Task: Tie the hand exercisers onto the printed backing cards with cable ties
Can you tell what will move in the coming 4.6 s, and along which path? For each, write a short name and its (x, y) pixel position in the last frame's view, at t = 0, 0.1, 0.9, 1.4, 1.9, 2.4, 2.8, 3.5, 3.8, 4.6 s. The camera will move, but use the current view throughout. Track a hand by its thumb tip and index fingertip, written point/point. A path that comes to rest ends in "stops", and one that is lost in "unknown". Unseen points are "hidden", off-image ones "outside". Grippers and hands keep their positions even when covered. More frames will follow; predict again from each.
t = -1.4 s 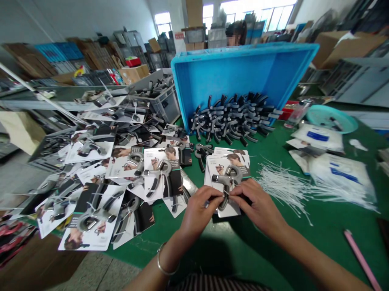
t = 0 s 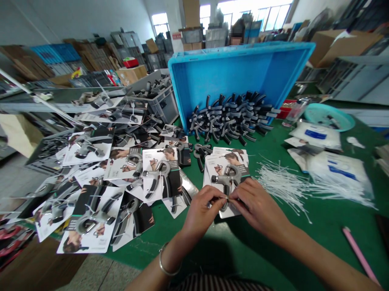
grey hand exerciser: (230, 181) (230, 181) (231, 180) (228, 184) (120, 130) (109, 118) stops
printed backing card: (225, 184) (226, 184) (227, 183) (228, 187) (117, 125) (104, 115) stops
printed backing card: hidden hidden hidden hidden (235, 191) (229, 187) (216, 187) (216, 183) (217, 182) (206, 202)
white cable tie: hidden hidden hidden hidden hidden hidden (274, 184) (227, 205) (226, 207) (210, 181)
left hand: (224, 199)/(227, 200) (225, 200)/(229, 201) (224, 205)/(224, 194) (219, 205)/(220, 191) (120, 142)/(124, 133) (212, 174)/(208, 172) (200, 191)/(197, 192) (216, 213)/(224, 204) (211, 209)/(216, 207) (176, 197)/(178, 193)

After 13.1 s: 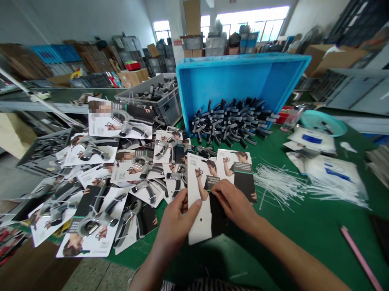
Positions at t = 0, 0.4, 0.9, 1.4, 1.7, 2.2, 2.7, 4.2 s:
printed backing card: (208, 196) (222, 191) (222, 190) (222, 190) (222, 190) (220, 196) (222, 177) (216, 194)
white cable tie: hidden hidden (270, 178) (244, 239) (237, 240) (265, 214) (274, 159) (201, 178)
left hand: (202, 201)/(199, 190) (210, 189)/(208, 190) (199, 197)/(197, 185) (233, 225)/(235, 214) (224, 214)/(222, 216) (189, 208)/(190, 212) (202, 181)/(202, 182) (196, 193)/(194, 187)
right hand: (217, 193)/(213, 196) (274, 192)/(270, 187) (273, 180)/(272, 181) (236, 227)/(232, 232) (229, 232)/(227, 235) (267, 209)/(261, 207) (255, 164)/(255, 163) (199, 179)/(197, 180)

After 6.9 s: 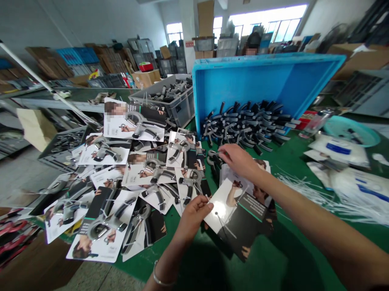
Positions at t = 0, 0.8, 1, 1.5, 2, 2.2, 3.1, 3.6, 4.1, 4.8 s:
printed backing card: (238, 213) (249, 200) (249, 200) (249, 200) (249, 200) (249, 200) (248, 205) stops
grey hand exerciser: (216, 163) (236, 131) (253, 165) (252, 197) (249, 198) (249, 198) (250, 202) stops
white cable tie: (226, 226) (247, 217) (247, 217) hidden hidden hidden hidden hidden hidden hidden
left hand: (214, 205)/(213, 207) (211, 205)/(209, 199) (221, 191)/(212, 167) (236, 195)/(237, 185) (243, 179)/(246, 179) (246, 186)/(250, 184) (246, 190)/(248, 191) (247, 193)/(249, 193) (246, 194)/(249, 193) (245, 189)/(246, 192)
right hand: (221, 161)/(220, 158) (253, 135)/(248, 141) (277, 175)/(270, 175) (273, 196)/(273, 208) (248, 200)/(247, 202) (248, 197)/(247, 198) (250, 199)/(250, 205) (248, 197)/(248, 203) stops

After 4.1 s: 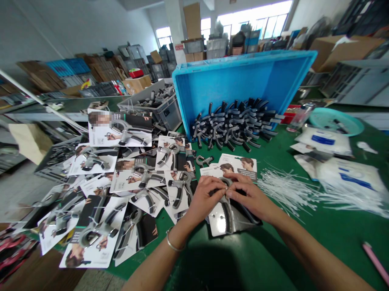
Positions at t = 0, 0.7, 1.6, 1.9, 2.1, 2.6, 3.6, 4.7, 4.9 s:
printed backing card: (229, 202) (228, 203) (225, 200) (225, 201) (226, 203) (224, 198) (226, 192) stops
grey hand exerciser: (229, 198) (228, 198) (228, 193) (227, 192) (228, 194) (225, 197) (226, 189) stops
left hand: (226, 190)/(229, 190) (224, 186)/(226, 188) (239, 212)/(240, 215) (238, 212)/(239, 215) (241, 222)/(239, 212) (221, 220)/(219, 214) (217, 205)/(223, 200) (221, 206)/(223, 205) (225, 207)/(229, 207)
right hand: (227, 192)/(228, 198) (226, 191)/(228, 197) (229, 189)/(223, 181) (228, 189)/(222, 182) (228, 188)/(223, 183) (231, 227)/(226, 216) (228, 207)/(223, 207) (233, 208)/(232, 210) (232, 208)/(231, 210)

